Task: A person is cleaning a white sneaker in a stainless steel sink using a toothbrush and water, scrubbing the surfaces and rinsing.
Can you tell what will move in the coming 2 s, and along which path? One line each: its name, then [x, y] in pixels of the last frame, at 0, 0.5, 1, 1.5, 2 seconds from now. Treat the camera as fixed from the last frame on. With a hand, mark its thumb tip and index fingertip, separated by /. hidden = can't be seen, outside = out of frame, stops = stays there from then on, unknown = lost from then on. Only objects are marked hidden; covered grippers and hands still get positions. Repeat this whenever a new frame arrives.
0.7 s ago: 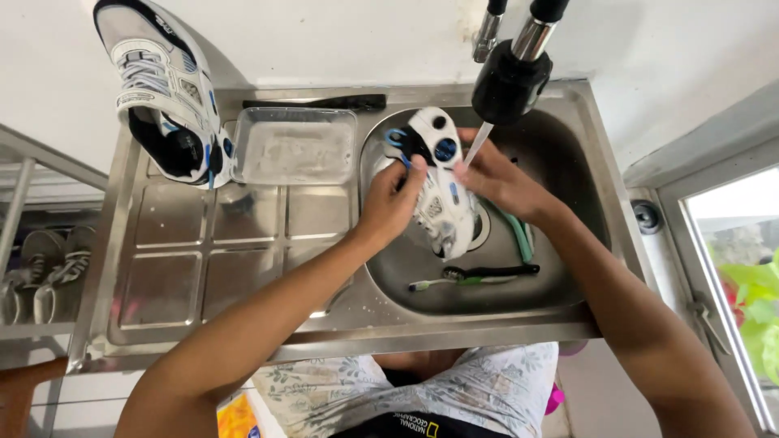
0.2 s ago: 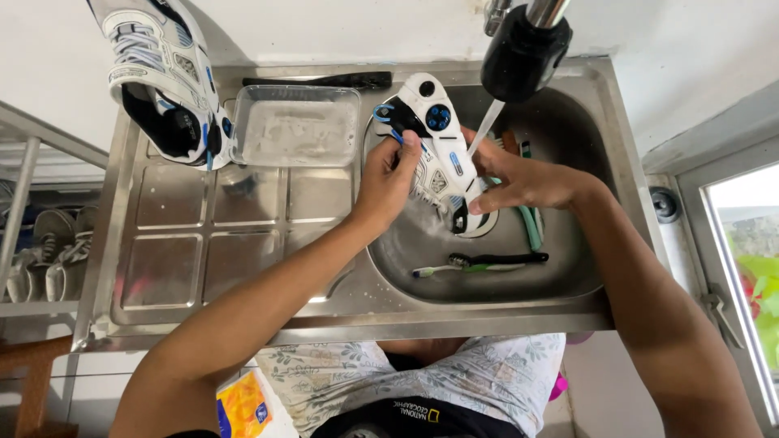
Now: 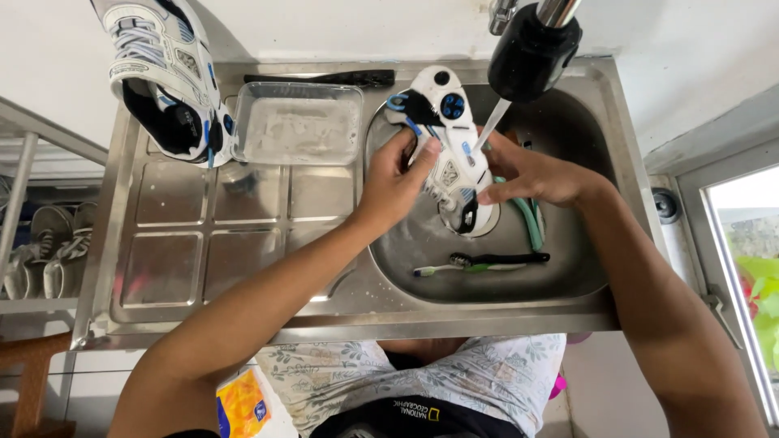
white sneaker with blue and black accents: [448, 151] [455, 130] [439, 141] [414, 149] [413, 146]
black toothbrush: [499, 259] [499, 259] [499, 259] [503, 268] [479, 205]
left hand: [438, 141]/[433, 146] [448, 159]/[406, 135] [465, 169]/[420, 149] [439, 154]/[391, 158] [438, 150]/[389, 154]
right hand: [472, 204]/[451, 124] [469, 184]/[452, 128] [466, 207]/[455, 161] [483, 264]/[485, 251] [469, 195]/[476, 171]

